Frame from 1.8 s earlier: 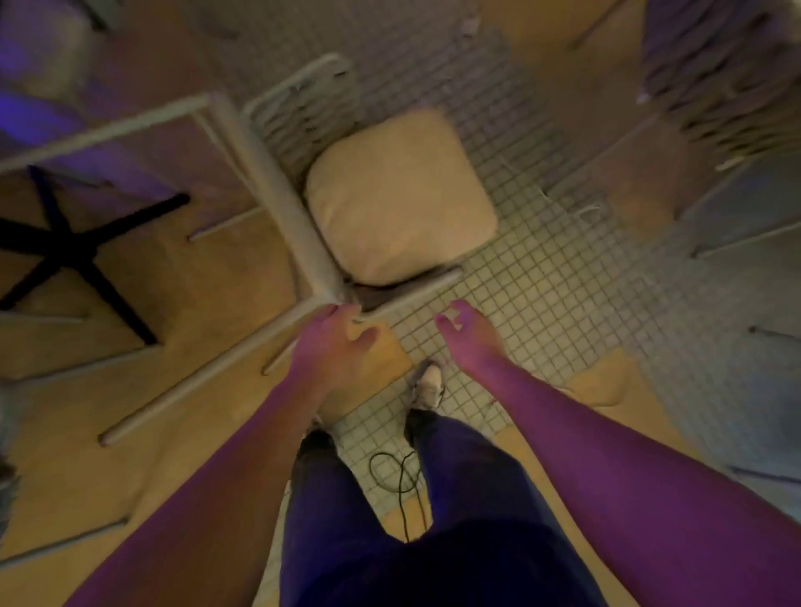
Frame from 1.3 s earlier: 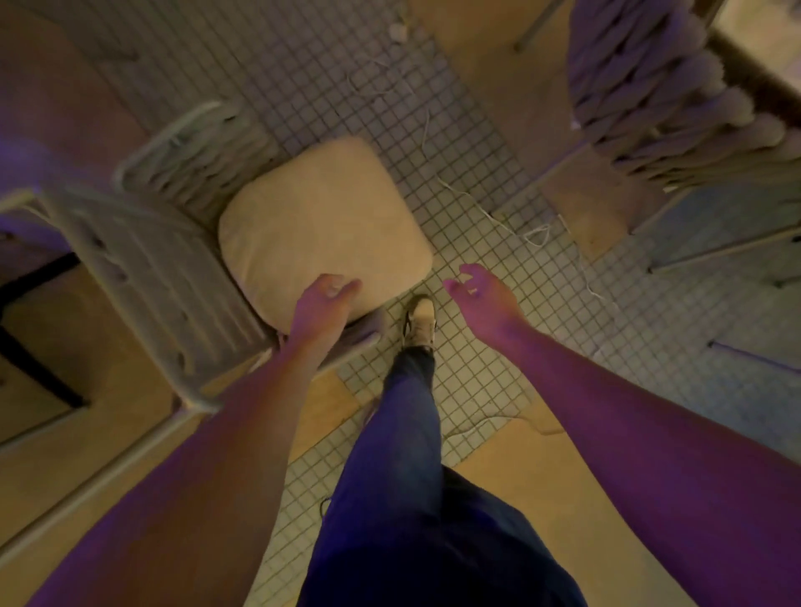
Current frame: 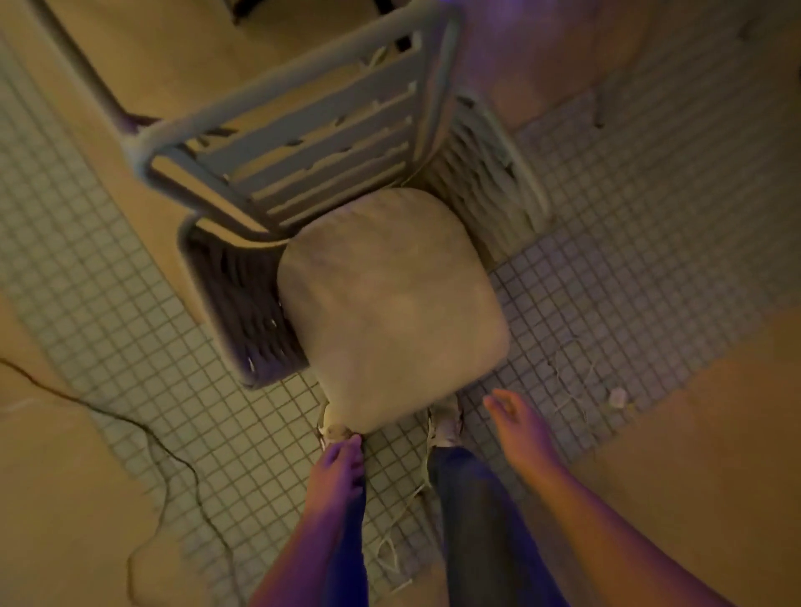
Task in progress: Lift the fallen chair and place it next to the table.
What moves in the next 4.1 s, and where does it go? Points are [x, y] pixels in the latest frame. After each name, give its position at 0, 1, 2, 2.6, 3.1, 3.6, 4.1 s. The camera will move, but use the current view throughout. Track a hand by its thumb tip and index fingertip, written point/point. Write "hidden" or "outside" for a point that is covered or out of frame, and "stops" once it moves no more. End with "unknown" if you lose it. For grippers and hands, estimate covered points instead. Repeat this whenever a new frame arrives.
gray woven armchair: [344, 200] [344, 200] [344, 200] [344, 200] [344, 200] [344, 200] [359, 260]
beige seat cushion: [392, 304] [392, 299] [402, 294] [325, 156] stops
left hand: [357, 439]/[364, 445] [353, 397]/[356, 412] [297, 377]/[303, 375] [147, 162]/[178, 187] [226, 270]/[245, 270] [353, 341]/[357, 343] [340, 326]/[331, 327]
right hand: [485, 399]/[488, 394] [487, 335]/[482, 351] [525, 274]/[523, 281] [444, 4]/[433, 44] [485, 197]/[473, 207] [447, 289]/[443, 289] [446, 268]/[443, 269]

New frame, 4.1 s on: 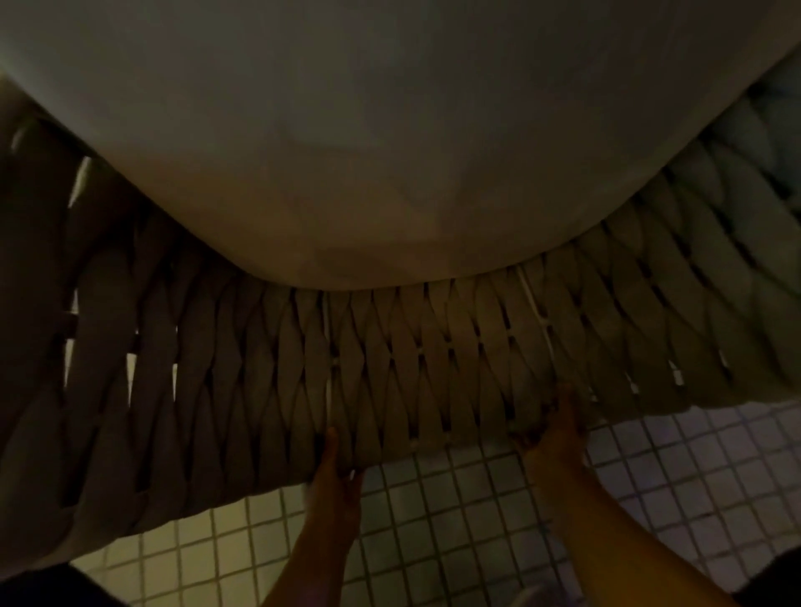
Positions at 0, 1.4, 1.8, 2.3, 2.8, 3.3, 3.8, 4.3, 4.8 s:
gray woven armchair: [413, 313] hidden hidden hidden hidden hidden hidden hidden outside
beige seat cushion: [394, 113] outside outside outside outside outside outside outside outside

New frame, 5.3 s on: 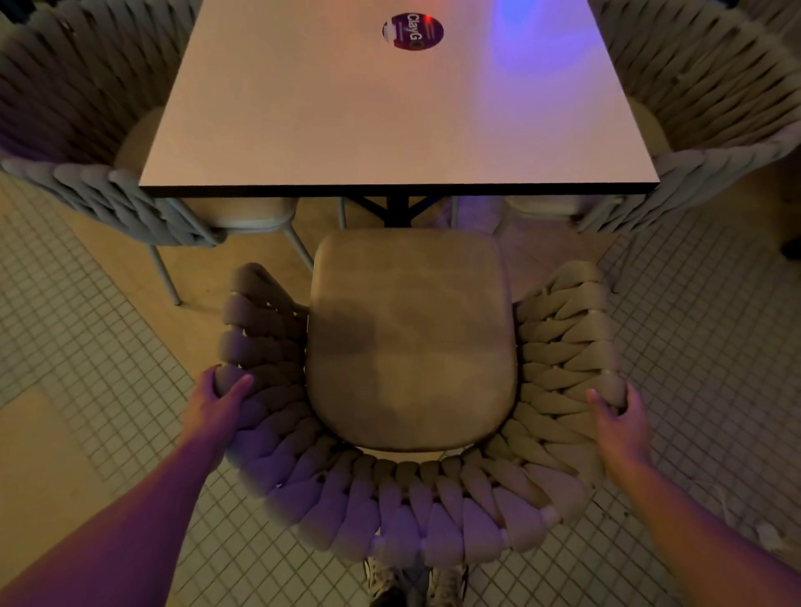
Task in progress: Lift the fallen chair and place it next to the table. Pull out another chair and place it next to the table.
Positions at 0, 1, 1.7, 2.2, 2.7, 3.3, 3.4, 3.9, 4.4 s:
beige seat cushion: [412, 338] [414, 341] [407, 342] [441, 341] stops
left hand: [251, 376]/[235, 373] [252, 385]/[238, 386] [243, 390]/[228, 388] [399, 350]/[372, 334] [696, 242]/[684, 247] [708, 150]/[688, 164] [713, 140]/[690, 158] [724, 142]/[699, 165] [714, 160]/[700, 178]
right hand: [590, 390]/[609, 379] [593, 389]/[608, 379] [586, 399]/[606, 386] [668, 386]/[662, 385] outside outside outside [763, 45]/[739, 67] [699, 29]/[682, 46]

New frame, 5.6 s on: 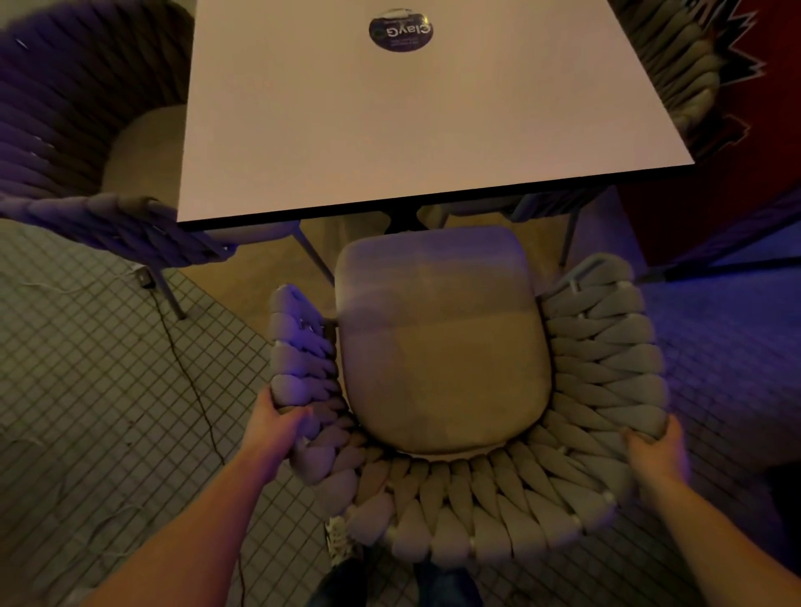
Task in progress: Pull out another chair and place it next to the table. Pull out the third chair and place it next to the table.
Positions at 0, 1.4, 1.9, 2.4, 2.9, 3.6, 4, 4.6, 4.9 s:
gray woven armchair: [457, 394] [447, 392] [448, 393] [434, 398] [434, 398] hidden hidden hidden hidden
left hand: [313, 409]/[294, 389] [300, 411]/[285, 398] [302, 413]/[283, 400] [203, 327]/[193, 322] outside outside outside outside outside
right hand: [619, 433]/[653, 418] [614, 422]/[650, 408] [614, 429]/[653, 414] [426, 274]/[442, 260] [63, 259]/[92, 250] outside outside outside outside

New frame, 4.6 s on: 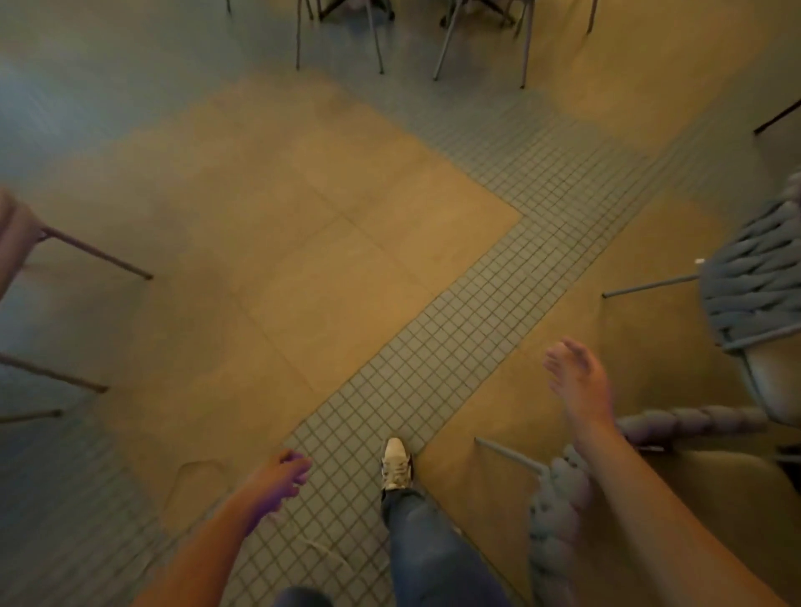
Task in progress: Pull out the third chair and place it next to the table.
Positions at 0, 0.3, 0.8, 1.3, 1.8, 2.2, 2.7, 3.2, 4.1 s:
gray woven armchair: [763, 300] [763, 300] [763, 300] [763, 300] [763, 300] [763, 300] [763, 300] [756, 298] [733, 303]
left hand: [310, 458]/[310, 468] [375, 308]/[374, 315] [463, 165]/[461, 174] [641, 64]/[635, 74] outside outside outside outside outside
right hand: [555, 345]/[554, 339] [582, 282]/[580, 278] [601, 215]/[599, 223] [710, 142]/[700, 158] outside outside outside outside/[798, 263] [792, 249]/[776, 267]

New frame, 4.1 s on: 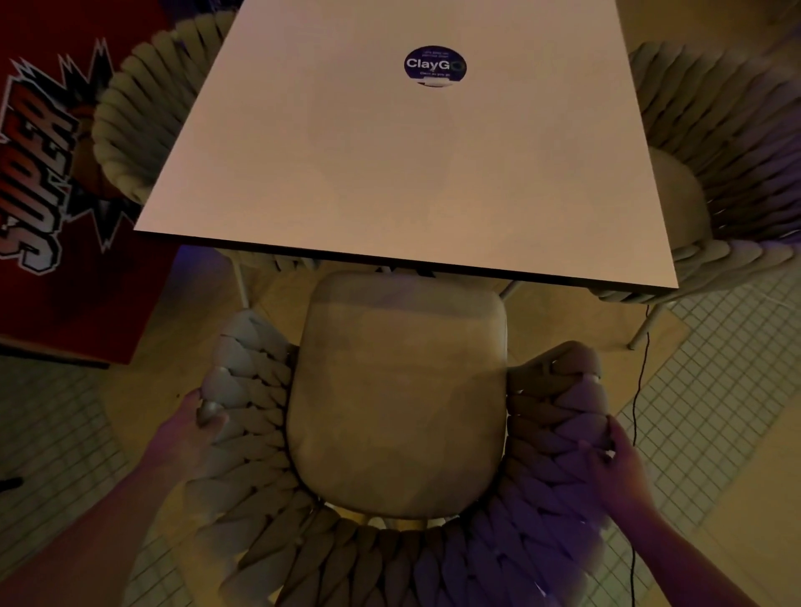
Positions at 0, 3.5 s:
left hand: [225, 414]/[206, 392] [119, 158]/[89, 145]
right hand: [579, 443]/[603, 418] [130, 212]/[149, 176]

